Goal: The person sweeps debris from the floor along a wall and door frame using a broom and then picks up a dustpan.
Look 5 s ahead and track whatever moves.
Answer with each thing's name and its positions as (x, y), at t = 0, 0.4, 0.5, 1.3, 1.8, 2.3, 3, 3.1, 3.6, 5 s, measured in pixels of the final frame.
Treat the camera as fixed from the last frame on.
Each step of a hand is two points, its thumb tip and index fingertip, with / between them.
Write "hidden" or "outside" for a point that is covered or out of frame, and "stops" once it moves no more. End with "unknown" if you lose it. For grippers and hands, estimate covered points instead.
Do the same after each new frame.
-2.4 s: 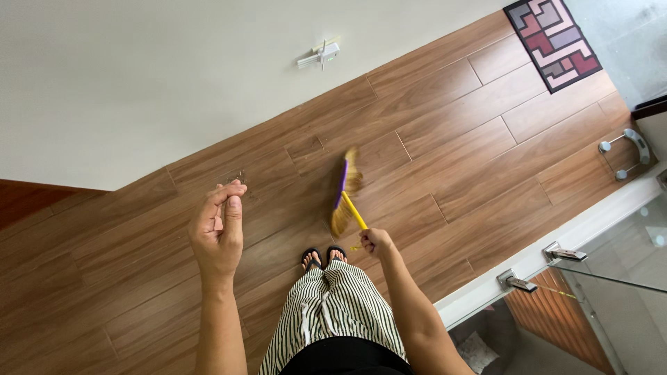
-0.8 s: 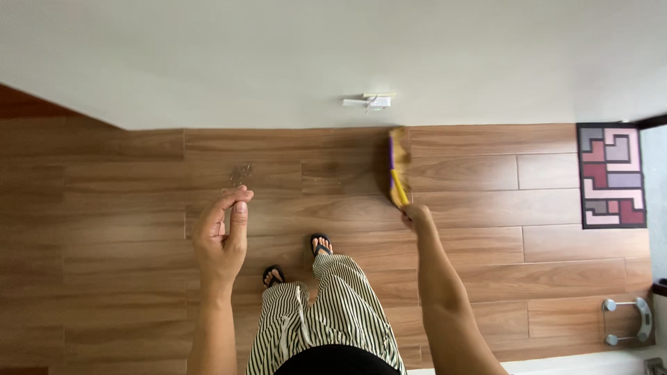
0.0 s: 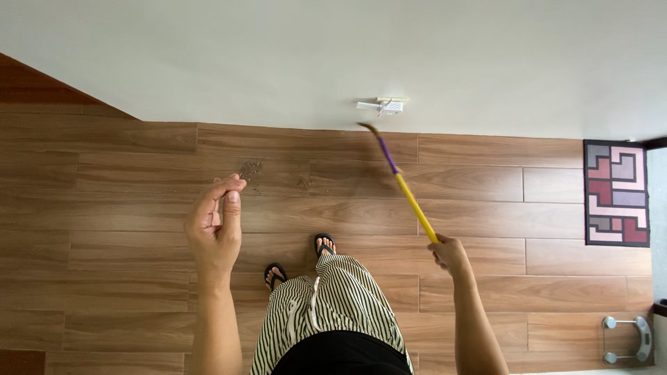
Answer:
yellow-handled grass broom: (399, 177) (341, 186) (312, 187) (345, 190) (348, 172) (350, 203) (348, 199) (375, 221) (291, 211) (374, 228)
left hand: (234, 190)/(240, 186) (222, 195)/(227, 190) (221, 196)/(226, 192) (220, 196)/(225, 192) (184, 207)/(190, 202) (116, 201)/(126, 198) (112, 200)/(120, 195) (125, 202)/(135, 199) (139, 218)/(148, 215) (183, 230)/(194, 231)
right hand: (426, 246)/(428, 234) (356, 225)/(356, 226) (340, 227)/(339, 226) (359, 225)/(361, 229) (400, 239)/(397, 238) (336, 235)/(336, 238) (356, 288)/(364, 277) (366, 295)/(373, 286) (298, 255)/(301, 257) (360, 320)/(367, 311)

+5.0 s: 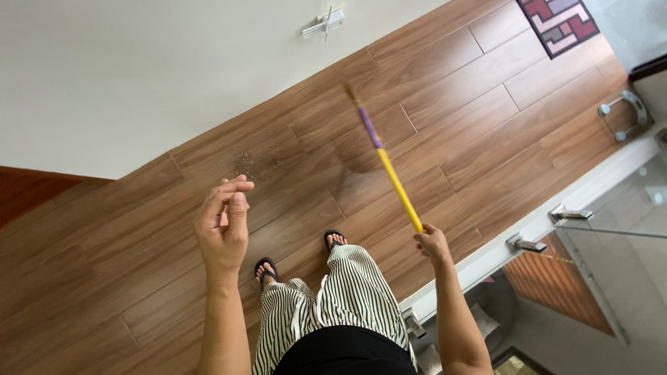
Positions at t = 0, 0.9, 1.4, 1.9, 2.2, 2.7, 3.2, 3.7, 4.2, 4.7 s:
yellow-handled grass broom: (382, 153) (281, 176) (364, 252) (273, 218) (299, 199) (321, 226) (246, 157) (58, 259) (80, 360) (105, 283)
left hand: (240, 192)/(249, 191) (124, 219)/(132, 218) (125, 226)/(135, 225) (131, 236)/(139, 234) (120, 239)/(128, 237) (103, 246)/(111, 241) (14, 275)/(18, 270) outside outside outside
right hand: (414, 235)/(414, 226) (296, 251)/(298, 249) (347, 296)/(350, 299) (264, 261)/(261, 267) (326, 282)/(326, 284) (320, 250)/(321, 251) (259, 219)/(261, 222) (136, 281)/(139, 282) (133, 344)/(134, 344) (160, 283)/(163, 281)

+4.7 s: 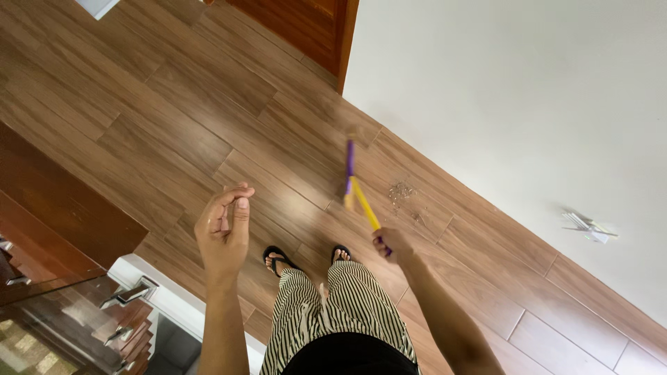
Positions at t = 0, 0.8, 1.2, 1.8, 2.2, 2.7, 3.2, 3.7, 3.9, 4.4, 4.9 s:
yellow-handled grass broom: (354, 182) (243, 201) (236, 180) (201, 137) (331, 140) (310, 118) (429, 176) (470, 235) (471, 212) (465, 223) (446, 174)
left hand: (244, 198)/(248, 193) (53, 226)/(57, 221) (58, 198)/(70, 198) (64, 109)/(71, 105) (113, 56)/(122, 52) (304, 63)/(313, 62) (395, 106)/(403, 106) (474, 127)/(481, 130) (491, 125)/(499, 129) (494, 134)/(501, 137) (506, 149)/(510, 153)
right hand: (372, 232)/(375, 235) (278, 224)/(282, 226) (265, 242)/(264, 243) (224, 168)/(226, 171) (335, 183)/(335, 186) (306, 177)/(305, 177) (408, 210)/(406, 213) (436, 262)/(435, 262) (422, 246)/(419, 249) (440, 244)/(438, 246) (423, 213)/(423, 216)

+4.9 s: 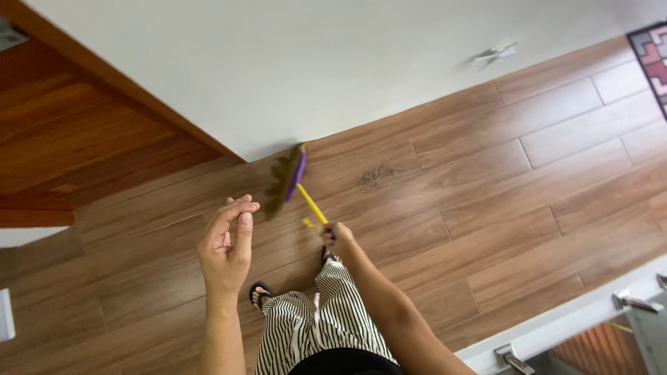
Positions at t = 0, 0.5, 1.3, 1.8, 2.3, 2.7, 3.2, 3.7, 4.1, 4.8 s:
yellow-handled grass broom: (299, 186) (297, 204) (255, 241) (50, 368) (172, 275) (83, 299) outside (121, 234) outside (197, 228)
left hand: (245, 214)/(253, 210) (139, 267)/(149, 260) outside outside outside outside outside outside outside outside
right hand: (325, 224)/(327, 226) (319, 253)/(322, 255) (263, 274)/(262, 277) outside (199, 285)/(202, 284) (106, 339)/(111, 336) (20, 333)/(24, 332) (108, 275)/(106, 280) outside (182, 284)/(174, 287)

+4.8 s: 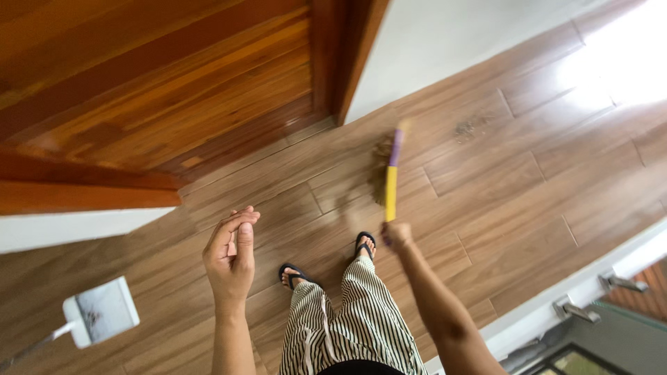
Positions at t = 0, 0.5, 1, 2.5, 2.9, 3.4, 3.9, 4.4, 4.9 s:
yellow-handled grass broom: (392, 170) (299, 195) (422, 155) (249, 225) (181, 370) outside outside outside (196, 354)
left hand: (246, 223)/(253, 218) (310, 184)/(318, 180) (354, 166)/(361, 163) outside outside outside outside outside outside
right hand: (382, 223)/(378, 226) (320, 233)/(320, 238) (420, 200)/(418, 200) (287, 238)/(293, 238) (231, 353)/(233, 355) outside outside outside (226, 371)/(227, 374)

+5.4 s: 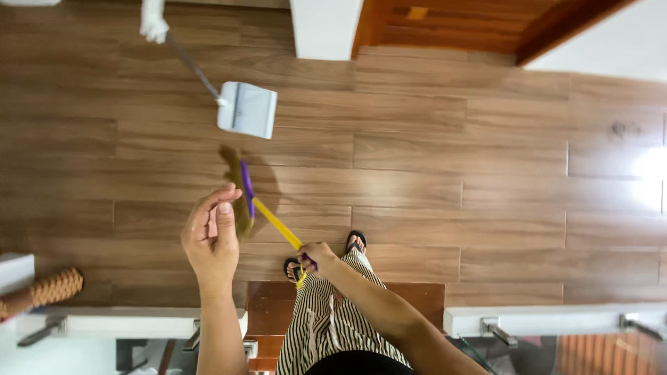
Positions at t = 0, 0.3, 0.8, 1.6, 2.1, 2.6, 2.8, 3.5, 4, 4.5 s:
yellow-handled grass broom: (256, 202) (387, 181) (420, 141) (494, 142) (340, 148) (438, 136) (398, 124) (313, 220) (339, 170) (292, 288)
left hand: (227, 204)/(230, 194) (321, 166)/(324, 158) (407, 121)/(411, 114) (446, 108)/(452, 102) (400, 110)/(404, 101) (318, 139)/(317, 129) (307, 158)/(303, 145) (257, 228)/(251, 213) (249, 246)/(243, 231) (207, 293)/(198, 278)
right hand: (303, 252)/(304, 254) (408, 221)/(407, 224) (403, 220)/(401, 223) (466, 188)/(465, 189) (376, 200)/(377, 202) (423, 182)/(424, 181) (401, 190)/(400, 190) (353, 234)/(356, 235) (378, 230)/(379, 227) (334, 290)/(335, 289)

